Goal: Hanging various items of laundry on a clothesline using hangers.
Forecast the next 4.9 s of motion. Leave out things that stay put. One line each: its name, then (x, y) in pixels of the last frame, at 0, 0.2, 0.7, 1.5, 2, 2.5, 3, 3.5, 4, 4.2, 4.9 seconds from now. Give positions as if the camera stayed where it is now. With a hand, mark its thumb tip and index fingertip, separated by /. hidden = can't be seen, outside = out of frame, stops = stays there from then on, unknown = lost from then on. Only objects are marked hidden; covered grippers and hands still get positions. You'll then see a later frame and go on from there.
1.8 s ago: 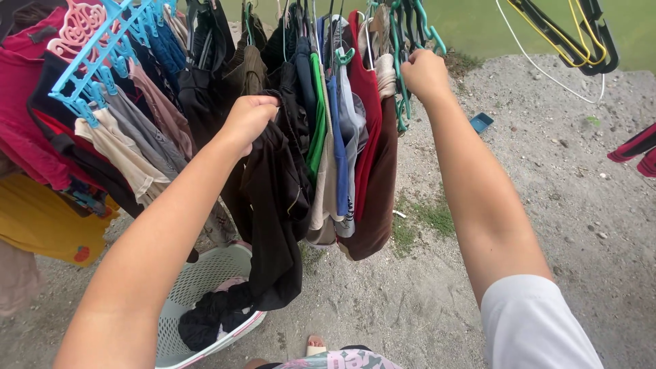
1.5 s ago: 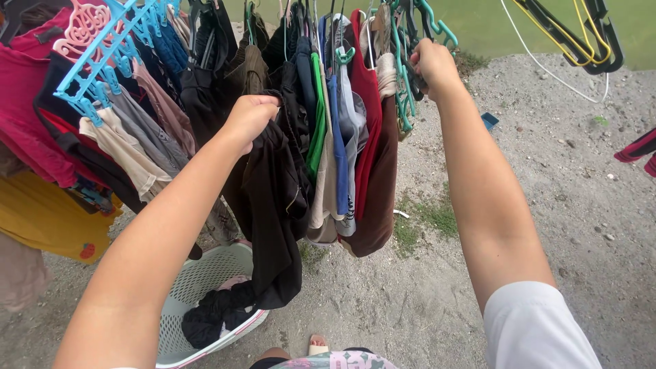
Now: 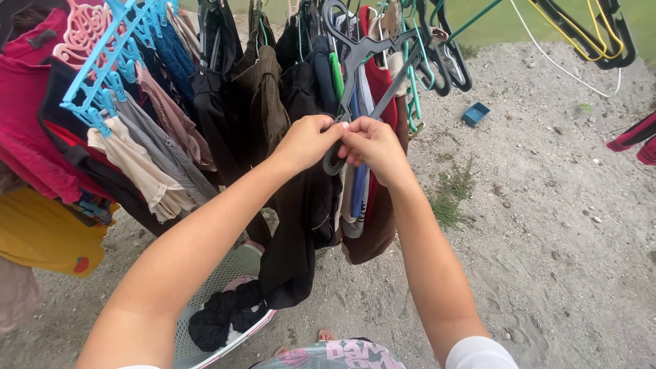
black trousers: (295, 231) (297, 234) (297, 235) (247, 229) (247, 215) (253, 220) (267, 214) (270, 216) (274, 217) (275, 220) (282, 227)
dark gray plastic hanger: (367, 77) (367, 79) (370, 82) (349, 128) (320, 132) (277, 118) (302, 145) (291, 150) (289, 153) (288, 154) (296, 162)
left hand: (344, 125)/(330, 140) (346, 125)/(333, 139) (350, 116)/(334, 138) (272, 159)/(265, 161) (207, 107)/(225, 123) (241, 172)/(254, 133) (174, 147)/(197, 133) (214, 163)/(221, 135) (208, 155)/(213, 144) (226, 161)/(226, 152) (233, 187)/(239, 167)
right hand: (345, 132)/(343, 133) (390, 106)/(386, 100) (428, 85)/(430, 70) (403, 72)/(403, 51) (354, 127)/(347, 139) (305, 139)/(293, 135) (325, 150)/(324, 151) (299, 151)/(322, 149) (299, 158)/(316, 155) (297, 157)/(314, 157) (305, 163)/(321, 159)

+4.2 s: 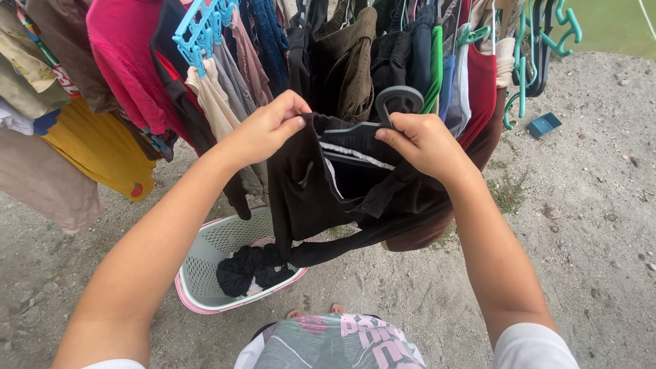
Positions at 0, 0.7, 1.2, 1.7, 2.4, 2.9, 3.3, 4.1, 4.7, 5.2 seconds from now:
black trousers: (338, 193) (344, 201) (343, 199) (344, 200) (346, 205) stops
dark gray plastic hanger: (369, 129) (375, 139) (377, 138) (366, 141) (357, 149) (343, 153) (340, 152) (334, 149) (331, 151) (330, 156)
left hand: (303, 123)/(305, 114) (304, 151)/(314, 131) (301, 138)/(302, 131) (290, 134)/(290, 124) (289, 152)/(280, 153) (300, 164)/(293, 158) (281, 159)/(289, 150) (283, 160)/(290, 159) (283, 158)/(283, 156) (285, 169)/(283, 164)
right hand: (378, 134)/(394, 138) (384, 142)/(401, 142) (386, 140)/(404, 143) (373, 146)/(392, 146) (365, 153)/(388, 152) (352, 157)/(372, 156) (350, 156)/(368, 155) (344, 150)/(365, 151) (339, 153)/(357, 154) (338, 159)/(357, 158)

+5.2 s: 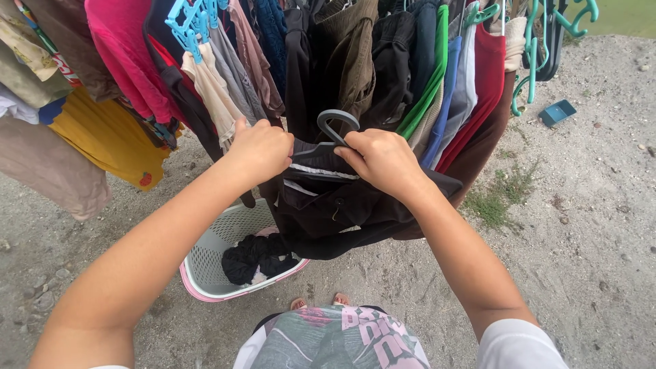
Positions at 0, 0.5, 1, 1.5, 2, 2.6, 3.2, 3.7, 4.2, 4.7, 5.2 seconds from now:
black trousers: (346, 203) (345, 205) (339, 198) (345, 206) (356, 211) (356, 207) (360, 208) (359, 207) (348, 207) (332, 205) (339, 217)
dark gray plastic hanger: (330, 150) (335, 149) (334, 145) (348, 148) (378, 148) (376, 150) (365, 138) (361, 141) (363, 134) (337, 161) (337, 169)
left hand: (284, 162)/(282, 157) (291, 154)/(286, 148) (276, 122)/(272, 120) (329, 169)/(335, 131) (336, 151)/(345, 141) (333, 144)/(352, 130) (323, 136)/(332, 127) (319, 137)/(326, 130) (320, 141)/(325, 132) (306, 140)/(306, 138) (306, 146)/(310, 143)
right hand: (338, 152)/(358, 152) (344, 152)/(363, 152) (345, 148)/(367, 150) (358, 150)/(379, 152) (438, 153)/(427, 137) (425, 178)/(421, 163) (457, 166)/(452, 156) (455, 175)/(459, 171) (393, 183)/(405, 176) (410, 197)/(411, 190) (388, 215)/(375, 199)

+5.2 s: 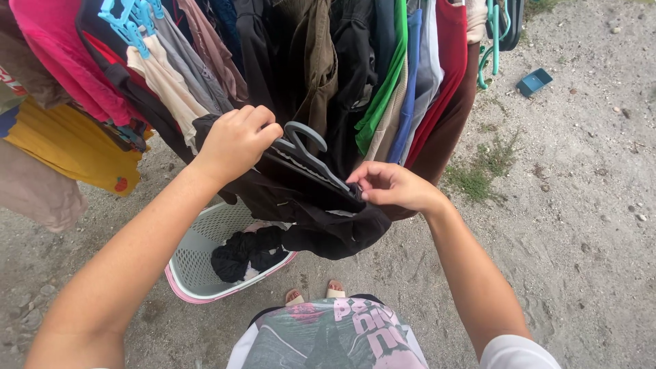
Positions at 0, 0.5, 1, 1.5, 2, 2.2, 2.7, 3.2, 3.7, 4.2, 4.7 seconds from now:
black trousers: (313, 205) (309, 201) (317, 206) (322, 207) (315, 213) (316, 209) (318, 201) (311, 210) (305, 213) (314, 212) (328, 208)
dark gray plastic hanger: (305, 156) (304, 153) (312, 155) (337, 155) (337, 148) (341, 147) (351, 153) (344, 156) (339, 151) (348, 148) (358, 139)
left hand: (270, 135)/(274, 132) (268, 133)/(274, 131) (273, 139)/(282, 134) (284, 153)/(303, 142) (280, 150)/(301, 132) (282, 151)/(303, 134) (296, 151)/(313, 140) (290, 155)/(308, 143) (284, 158)/(300, 143) (296, 158)/(307, 152) (300, 154)/(307, 154)
right hand: (363, 198)/(349, 184) (363, 200)/(367, 187) (388, 180)/(390, 176) (388, 167)/(397, 162) (388, 177)/(393, 164) (399, 170)/(399, 158) (400, 159)/(403, 152) (389, 166)/(392, 157) (383, 183)/(379, 168) (395, 166)/(397, 157) (419, 166)/(426, 150)

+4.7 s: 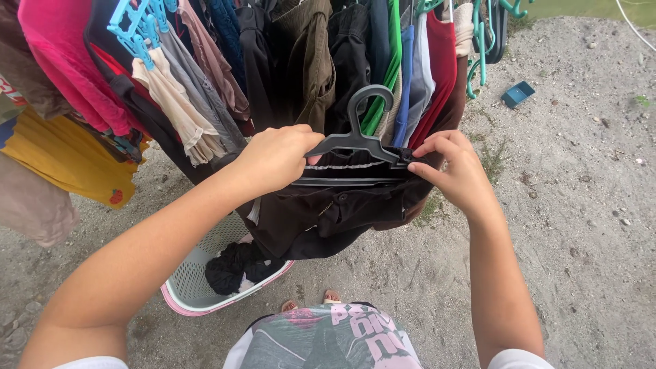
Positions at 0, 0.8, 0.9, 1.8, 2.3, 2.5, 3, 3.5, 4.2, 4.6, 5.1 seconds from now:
black trousers: (328, 210) (335, 201) (346, 200) (432, 166) (549, 107) (573, 91) (497, 103) (478, 83) (504, 61) (528, 61) (566, 74)
dark gray plastic hanger: (356, 144) (414, 104) (426, 102) (467, 73) outside outside outside outside outside outside outside
bunch of green and black empty hangers: (489, 36) (489, 36) (500, 6) outside outside outside outside outside outside outside outside
brown and beige garment on a hanger: (452, 111) (452, 111) (452, 111) (452, 111) (452, 111) (452, 111) (452, 111) (452, 111) (470, 117) (469, 114) (474, 125)
left hand: (301, 158)/(308, 158) (362, 139)/(370, 140) (374, 137)/(384, 138) (442, 99)/(440, 112) (563, 12)/(542, 37) outside/(559, 1) (499, 6)/(480, 18) (495, 24)/(470, 26) (431, 21)/outside (454, 26)/outside (484, 36)/outside
right hand: (413, 168)/(419, 154) (499, 23)/(504, 2) outside outside outside outside outside outside outside outside outside

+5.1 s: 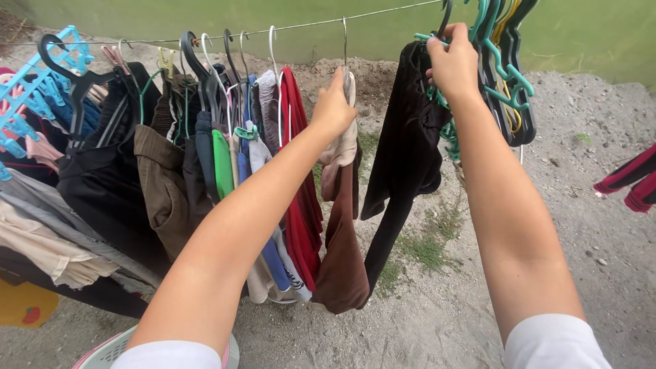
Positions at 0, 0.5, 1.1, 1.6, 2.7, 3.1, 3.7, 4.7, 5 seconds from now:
black trousers: (405, 154) (433, 143) (474, 142) (459, 141) (406, 126) stops
dark gray plastic hanger: (439, 39) (462, 39) (502, 42) (483, 37) (444, 41) stops
bunch of green and black empty hangers: (497, 77) (506, 82) (567, 80) (549, 78) (482, 88) stops
brown and beige garment on a hanger: (341, 205) (381, 202) (406, 193) (388, 185) (329, 198) (336, 193) (356, 181) (318, 190) (318, 190)
red shirt on a white hanger: (300, 200) (300, 200) (300, 200) (292, 181) (305, 183) (309, 183) (296, 164) stops
light gray printed garment on a hanger: (264, 154) (264, 154) (264, 154) (264, 154) (264, 154) (264, 154) (277, 178) (273, 167) (273, 167)
black track pants with gray stripes: (108, 190) (108, 190) (108, 190) (108, 190) (108, 190) (108, 190) (108, 190) (131, 182) (124, 173)
left hand: (353, 111)/(335, 64) (407, 109)/(390, 60) (436, 103)/(417, 58) (280, 109)/(276, 102) (304, 105)/(305, 103) (307, 103)/(303, 103) (287, 114)/(265, 95) (114, 146)/(106, 121) (104, 143)/(97, 115)
right hand: (434, 37)/(441, 33) (460, 46)/(467, 29) (497, 55)/(508, 41) (486, 51)/(496, 31) (315, 105)/(311, 117) (340, 95)/(336, 109) (383, 78)/(379, 94) (158, 136)/(164, 101) (146, 126)/(167, 85)

